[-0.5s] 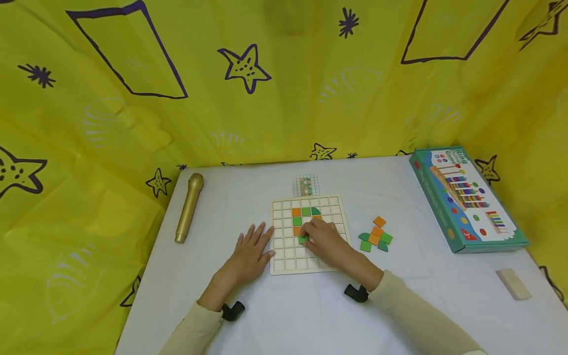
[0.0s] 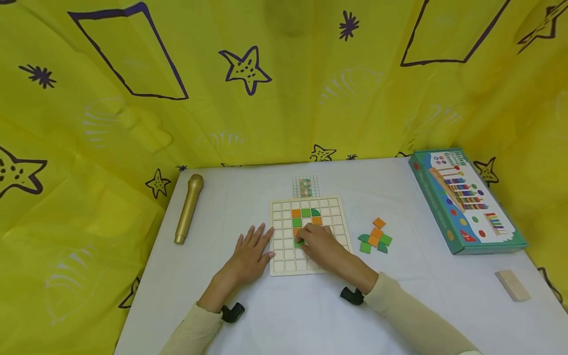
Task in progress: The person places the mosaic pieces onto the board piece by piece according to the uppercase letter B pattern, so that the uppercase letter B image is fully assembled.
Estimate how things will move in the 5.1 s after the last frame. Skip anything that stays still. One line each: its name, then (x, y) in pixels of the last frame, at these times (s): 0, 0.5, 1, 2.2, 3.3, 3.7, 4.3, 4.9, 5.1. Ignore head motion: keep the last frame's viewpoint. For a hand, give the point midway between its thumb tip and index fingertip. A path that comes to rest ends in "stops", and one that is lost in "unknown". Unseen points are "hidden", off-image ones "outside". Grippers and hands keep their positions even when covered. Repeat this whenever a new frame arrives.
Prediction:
orange square tile: (378, 223) (378, 223) (377, 220) (364, 216) (310, 239) stops
teal quarter-circle tile: (363, 238) (363, 238) (363, 238) (363, 238) (363, 238) (363, 238) (363, 238) (356, 229) (354, 225)
right hand: (303, 248) (316, 240) (377, 222) (368, 216) (314, 246) (315, 245) (372, 237) (360, 228) (357, 227)

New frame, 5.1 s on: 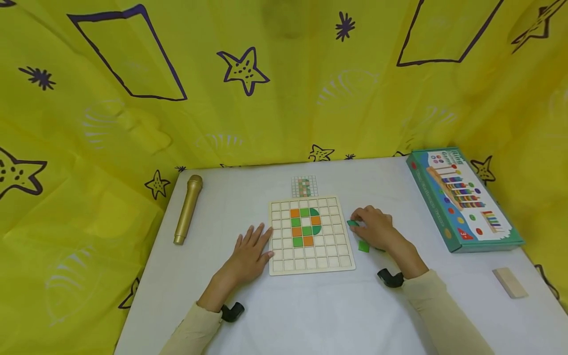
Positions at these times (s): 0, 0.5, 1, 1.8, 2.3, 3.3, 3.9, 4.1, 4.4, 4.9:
teal quarter-circle tile: (352, 224) (353, 225) (347, 228) (320, 240) stops
orange square tile: (374, 232) (374, 232) (374, 232) (374, 232) (374, 232) (375, 228) (369, 224) (364, 221) (339, 227) (299, 252)
right hand: (355, 226) (354, 227) (350, 230) (320, 243) (321, 246) (376, 228) (372, 225) (367, 221) (343, 227) (303, 258)

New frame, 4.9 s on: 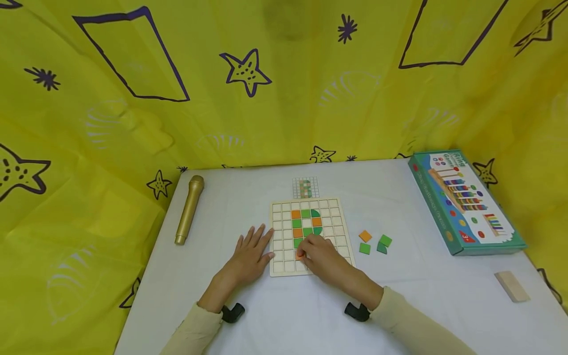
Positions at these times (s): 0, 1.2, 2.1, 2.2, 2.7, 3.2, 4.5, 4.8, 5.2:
green square tile: (385, 241) (385, 241) (383, 234) (383, 233) (374, 228) (357, 231) (321, 252) stops
right hand: (304, 259) (325, 247) (392, 236) (390, 235) (377, 230) (362, 232) (341, 253) (376, 246) (385, 253)

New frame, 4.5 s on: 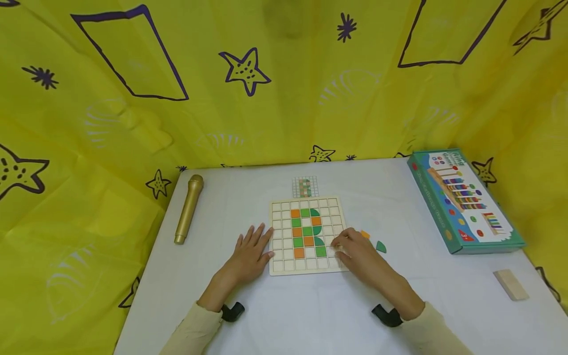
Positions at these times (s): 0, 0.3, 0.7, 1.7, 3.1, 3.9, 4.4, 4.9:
teal quarter-circle tile: (381, 247) (381, 247) (382, 249) (380, 250) (322, 262) stops
right hand: (340, 252) (376, 245) (384, 252) (383, 254) (328, 268) (369, 237) (371, 236) (363, 230)

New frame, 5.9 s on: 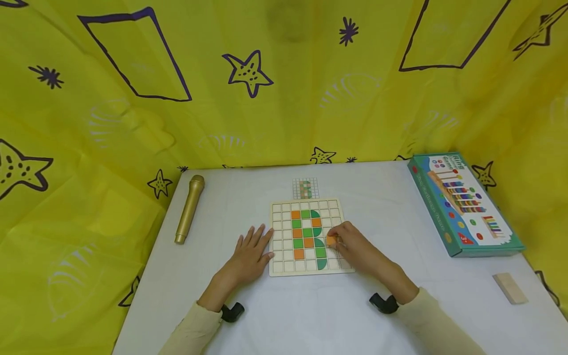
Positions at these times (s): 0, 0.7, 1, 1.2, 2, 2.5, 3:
orange square tile: (330, 241) (311, 265) stops
green square tile: (364, 249) (364, 249) (364, 249) (364, 249) (364, 249) (357, 244) (316, 257)
right hand: (335, 242) (317, 270) (317, 270) (322, 268) (368, 253) (361, 247) (325, 257)

